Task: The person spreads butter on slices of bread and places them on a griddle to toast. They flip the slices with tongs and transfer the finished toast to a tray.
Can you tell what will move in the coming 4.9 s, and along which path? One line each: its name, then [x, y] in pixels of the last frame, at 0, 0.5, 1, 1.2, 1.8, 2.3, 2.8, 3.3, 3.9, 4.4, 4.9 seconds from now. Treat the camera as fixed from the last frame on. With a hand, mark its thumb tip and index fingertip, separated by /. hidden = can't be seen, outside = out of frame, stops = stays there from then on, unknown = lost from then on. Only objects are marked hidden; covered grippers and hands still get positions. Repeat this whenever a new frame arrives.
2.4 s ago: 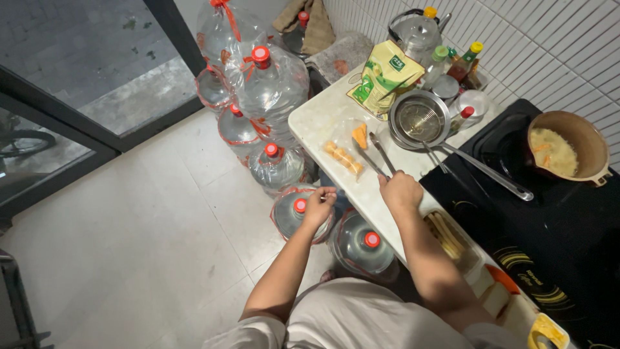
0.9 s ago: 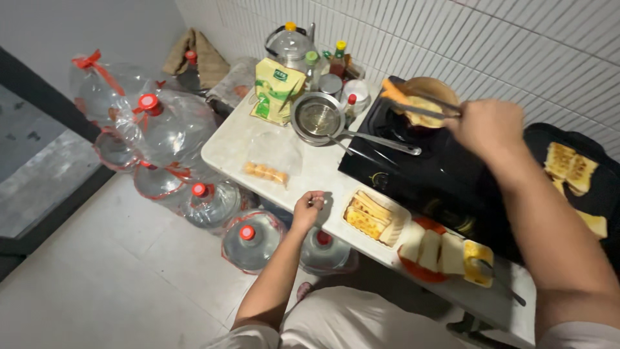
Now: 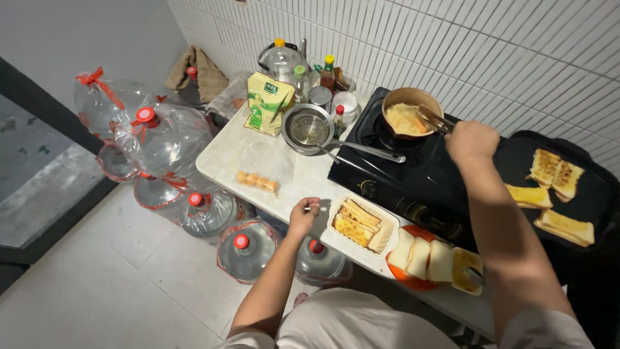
metal tongs with red handle end: [436, 122] [428, 123] [368, 123] [337, 149] [307, 174] [320, 186] [327, 192] [396, 151] [444, 136] [449, 133] [453, 134]
clear plastic bag: [264, 170] [264, 170] [264, 170] [267, 164] [267, 177] [274, 188] [285, 202] [324, 154] [403, 103] [423, 82] [424, 83]
orange food stick: [418, 122] [412, 125] [406, 127] [406, 127] [406, 127] [406, 127] [406, 127] hidden hidden hidden hidden
bunch of small orange food balls: [258, 181] [258, 181] [258, 181] [260, 179] [257, 184] [261, 198] [270, 208] [298, 158] [391, 90] hidden hidden
left hand: [318, 205]/[318, 200] [313, 203]/[313, 198] [282, 191]/[270, 191] [282, 186]/[254, 177] [276, 202]/[260, 184] [276, 202]/[264, 201] [276, 218]/[265, 203] [302, 173]/[291, 150] [384, 97]/[374, 72] [420, 61]/[399, 55] [418, 61]/[405, 52]
right hand: [444, 137]/[463, 134] [439, 133]/[461, 132] [388, 152]/[390, 157] [357, 172]/[363, 183] [324, 192]/[337, 198] [335, 202]/[349, 206] [344, 210]/[358, 212] [416, 182]/[417, 190] [453, 153]/[466, 164] [455, 148]/[469, 157] [457, 150]/[475, 155]

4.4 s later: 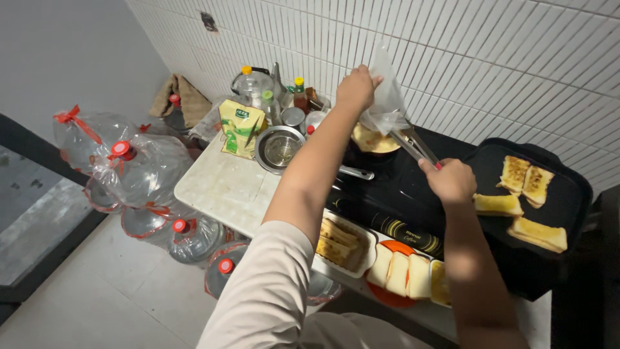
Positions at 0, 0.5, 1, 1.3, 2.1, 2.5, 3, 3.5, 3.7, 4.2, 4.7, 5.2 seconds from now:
metal tongs with red handle end: [415, 146] [418, 147] [417, 148] [402, 139] [381, 135] [391, 140] [385, 138] [386, 134] [378, 141] [414, 143] [418, 192] [518, 246]
clear plastic bag: [386, 99] [387, 99] [379, 80] [287, 98] [251, 196] [257, 200] [254, 193] stops
left hand: [382, 78]/[363, 73] [381, 78]/[368, 71] [349, 66]/[353, 61] [261, 126]/[257, 127] [251, 212]/[247, 218] [259, 217]/[249, 219] [257, 221]/[232, 218] [255, 218]/[234, 212] [254, 216]/[234, 210] [264, 216]/[246, 206] [294, 230]/[282, 212] [397, 258]/[393, 238]
right hand: [420, 162]/[437, 169] [422, 163]/[441, 167] [424, 167]/[443, 173] [412, 156]/[429, 159] [393, 151]/[409, 151] [399, 155]/[418, 155] [394, 155]/[413, 154] [393, 152]/[414, 153] [391, 155]/[411, 152] [415, 170]/[427, 181] [403, 215]/[416, 219] [517, 294]/[499, 288]

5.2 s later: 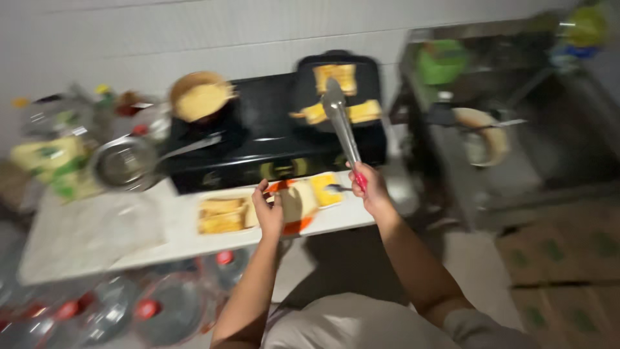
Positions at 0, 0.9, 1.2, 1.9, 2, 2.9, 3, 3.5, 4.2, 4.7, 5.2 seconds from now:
metal tongs with red handle end: [344, 131] [472, 106] [419, 81] [388, 81] [381, 78] [387, 60] [381, 63] [279, 142] [201, 181] [229, 184] [238, 182]
browned toast slice: [346, 80] [346, 80] [346, 80] [346, 80] [346, 80] [344, 61] [339, 64] [235, 172] [207, 216] [212, 216] [216, 218]
left hand: [278, 195]/[265, 181] [414, 156]/[413, 143] [396, 145]/[398, 134] [372, 155]/[367, 148] [372, 157]/[367, 151] [367, 157]/[362, 150] [363, 163]/[357, 156] [287, 218]/[282, 216] [218, 228]/[207, 229] [193, 223]/[176, 219] [193, 220]/[191, 219]
right hand: [360, 164]/[350, 168] [481, 137]/[462, 135] [439, 104]/[436, 112] [417, 90]/[411, 70] [410, 90]/[406, 71] [418, 72]/[415, 71] [413, 76]/[412, 72] [312, 133]/[305, 127] [216, 159]/[208, 153] [246, 164]/[247, 159] [256, 164]/[257, 159]

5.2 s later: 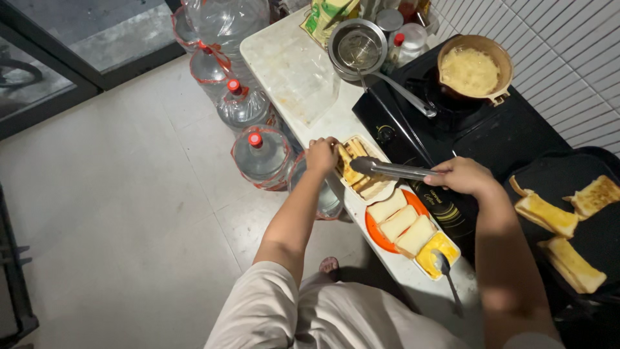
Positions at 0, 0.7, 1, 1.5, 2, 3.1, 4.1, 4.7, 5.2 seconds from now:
metal tongs with red handle end: [395, 170] [396, 169] [410, 165] [409, 159] [402, 160] [405, 158] outside outside outside
browned toast slice: [595, 196] [595, 196] [595, 196] [595, 196] [595, 196] [595, 196] [595, 196] [595, 196] outside
left hand: [337, 147]/[337, 144] [340, 153]/[335, 140] [341, 155]/[335, 137] [340, 156]/[334, 139] [340, 157]/[335, 138] [341, 156]/[335, 138] [429, 186]/[432, 163] [450, 221]/[457, 201] [431, 213]/[436, 193]
right hand: [426, 180]/[432, 175] [415, 186]/[426, 183] [436, 182]/[445, 175] [431, 176]/[441, 167] [434, 170]/[439, 169] [427, 179]/[442, 171] outside outside outside

